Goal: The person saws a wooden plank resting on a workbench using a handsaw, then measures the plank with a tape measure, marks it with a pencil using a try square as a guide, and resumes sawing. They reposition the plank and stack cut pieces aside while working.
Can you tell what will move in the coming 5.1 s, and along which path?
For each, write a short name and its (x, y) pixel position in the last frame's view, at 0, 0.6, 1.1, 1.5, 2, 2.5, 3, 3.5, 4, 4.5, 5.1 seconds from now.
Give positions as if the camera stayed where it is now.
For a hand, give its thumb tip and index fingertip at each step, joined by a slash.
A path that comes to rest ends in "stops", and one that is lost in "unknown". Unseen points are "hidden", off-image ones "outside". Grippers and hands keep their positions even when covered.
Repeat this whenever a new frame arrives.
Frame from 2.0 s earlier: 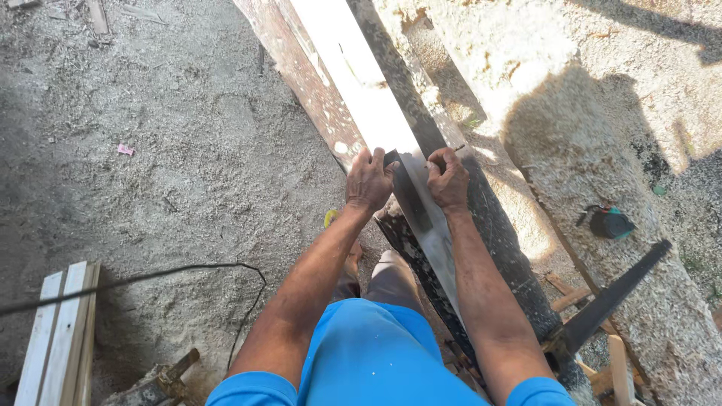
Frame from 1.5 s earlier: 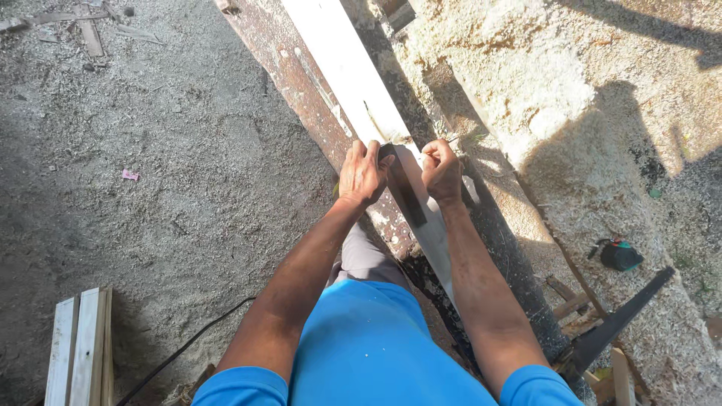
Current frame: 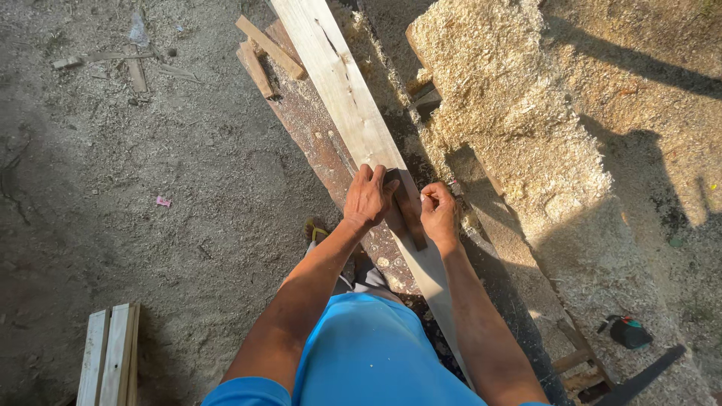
metal try square: (407, 206) (369, 146) (333, 90) (327, 64) (318, 41) (296, 34) (294, 29) stops
yellow pencil: (441, 188) (401, 102) (368, 31) (353, 6) (362, 42) (326, 55) (328, 45) (321, 23) (321, 20) (318, 18) (285, 42)
left hand: (396, 183)/(383, 175) (362, 122)/(348, 112) (327, 63)/(316, 54) (318, 43)/(311, 31) (332, 21)/(338, 9) (319, 19)/(332, 10) (320, 16)/(334, 3) (319, 15)/(332, 3) (320, 17)/(337, 2) (322, 18)/(335, 4) (319, 8)/outside
right hand: (424, 195)/(425, 191) (384, 109)/(384, 103) (355, 42)/(353, 32) (340, 19)/(338, 9) (359, 45)/(364, 34) (317, 50)/(338, 49) (323, 46)/(335, 44) (315, 28)/(330, 15) (311, 30)/(327, 13) (306, 33)/(320, 14) (274, 53)/(290, 43)

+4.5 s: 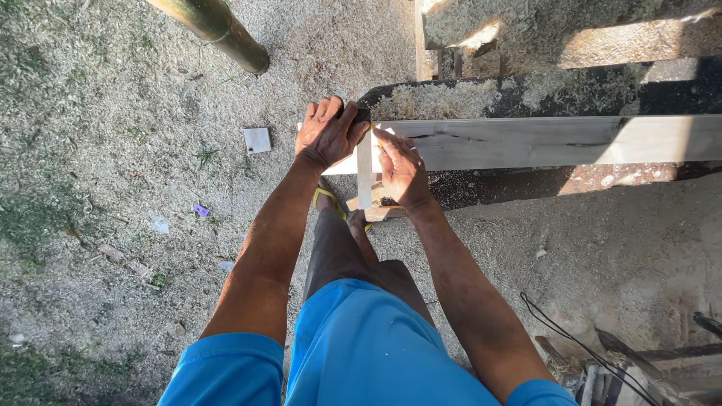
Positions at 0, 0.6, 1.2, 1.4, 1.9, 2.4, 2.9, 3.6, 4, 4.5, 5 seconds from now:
metal try square: (364, 156) (360, 157) (350, 159) (350, 159) (351, 159) (351, 161) (353, 158) (347, 198) (394, 232) (351, 227) (359, 245)
yellow pencil: (377, 133) (384, 174) (364, 160) (364, 159) (363, 148) (364, 162) (379, 183) (353, 183) (408, 217) (366, 218) (373, 234)
left hand: (366, 126)/(355, 106) (357, 124)/(348, 111) (348, 126)/(338, 107) (348, 127)/(339, 109) (349, 127)/(339, 108) (350, 126)/(340, 108) (353, 120)/(344, 108) (342, 157)/(330, 140) (418, 198)/(415, 181) (377, 197)/(377, 175) (385, 216)/(385, 193)
right hand: (382, 151)/(377, 130) (389, 189)/(388, 171) (368, 172)/(367, 153) (366, 173)/(365, 153) (366, 167)/(364, 143) (373, 184)/(366, 156) (373, 184)/(376, 181) (329, 190)/(352, 166) (389, 214)/(410, 211) (350, 206)/(374, 202) (358, 227)/(382, 215)

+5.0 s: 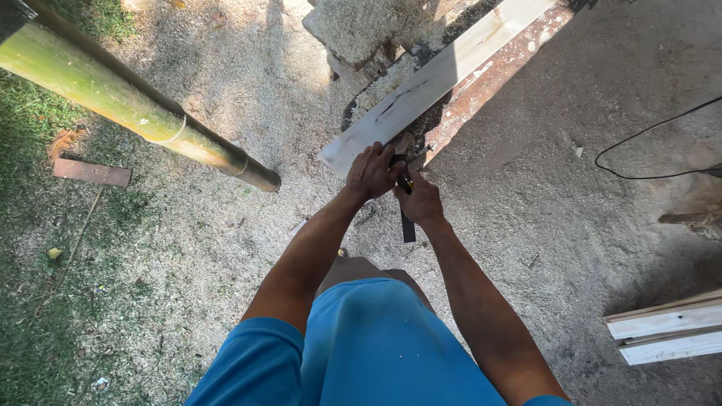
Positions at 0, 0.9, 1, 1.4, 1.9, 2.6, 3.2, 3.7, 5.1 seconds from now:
metal try square: (404, 198) (431, 194) (433, 182) (467, 138) (525, 81) (641, 10) outside outside outside
yellow pencil: (406, 184) (434, 175) (435, 167) (475, 133) (544, 73) (690, 7) outside outside outside
left hand: (402, 165)/(392, 154) (430, 154)/(419, 148) (427, 145)/(419, 139) (459, 120)/(448, 89) (533, 56)/(532, 75) outside outside outside outside
right hand: (393, 186)/(402, 170) (418, 179)/(431, 169) (417, 169)/(432, 158) (458, 129)/(471, 127) (537, 73)/(543, 64) outside/(672, 10) outside outside outside

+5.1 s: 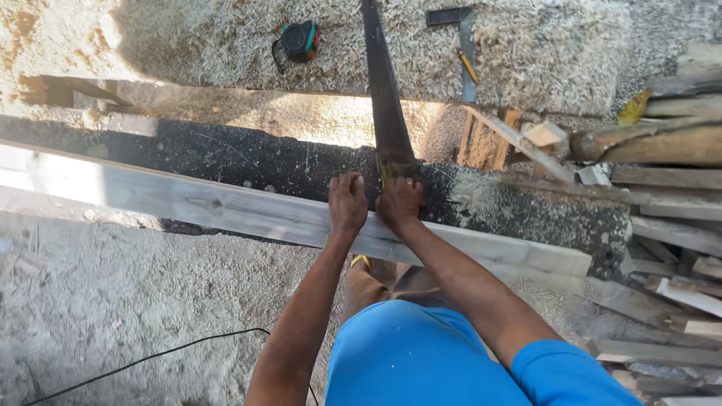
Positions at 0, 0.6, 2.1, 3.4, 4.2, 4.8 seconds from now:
long pale wooden plank: (282, 218) (282, 218) (398, 210) (454, 217) stops
handsaw with wooden handle: (387, 107) (496, 272) (609, 329) (666, 298) (653, 322) (657, 323)
left hand: (360, 178)/(359, 176) (451, 251)/(446, 242) (522, 261)/(550, 221) (625, 235)/(596, 232) stops
right hand: (382, 192)/(388, 179) (484, 308)/(492, 312) (587, 370)/(590, 369) (657, 346)/(654, 323) (648, 384)/(654, 363) (647, 379)/(658, 362)

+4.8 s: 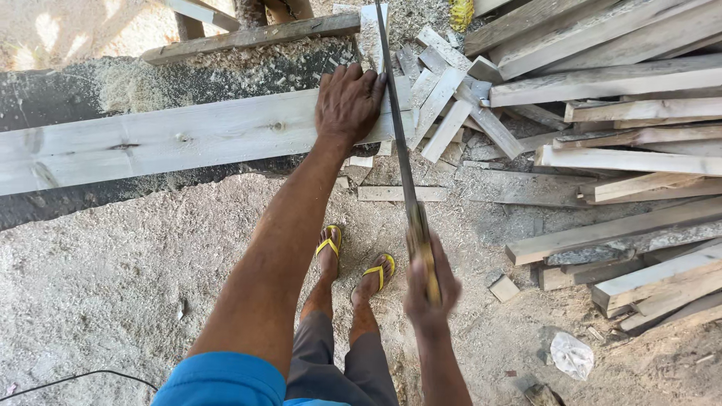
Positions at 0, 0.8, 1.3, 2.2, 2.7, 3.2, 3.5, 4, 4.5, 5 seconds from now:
handsaw with wooden handle: (406, 175) (401, 151) (402, 174) (395, 121) (394, 113) (392, 119) (399, 187) (399, 185) (399, 175) (399, 173)
right hand: (422, 255)/(431, 228) (413, 225)/(424, 200) (414, 248)/(428, 223) (403, 190)/(414, 165) (395, 186)/(405, 164) (394, 185)/(399, 164) (404, 251)/(419, 228) (402, 247)/(419, 229) (405, 236)/(418, 217) (405, 233)/(417, 213)

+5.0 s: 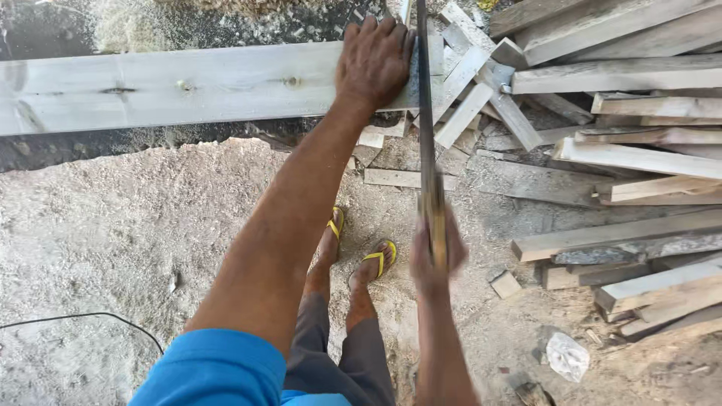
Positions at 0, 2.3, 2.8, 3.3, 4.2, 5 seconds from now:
handsaw with wooden handle: (428, 147) (428, 203) (427, 206) (430, 203) (426, 148) (422, 117)
left hand: (409, 36)/(400, 46) (413, 25)/(405, 35) (411, 23)/(405, 32) (413, 29)/(407, 29) unknown
right hand: (428, 214)/(443, 192) (424, 278)/(438, 256) (423, 283)/(439, 264) (427, 284)/(444, 264) (423, 216)/(433, 201) (420, 199)/(439, 178)

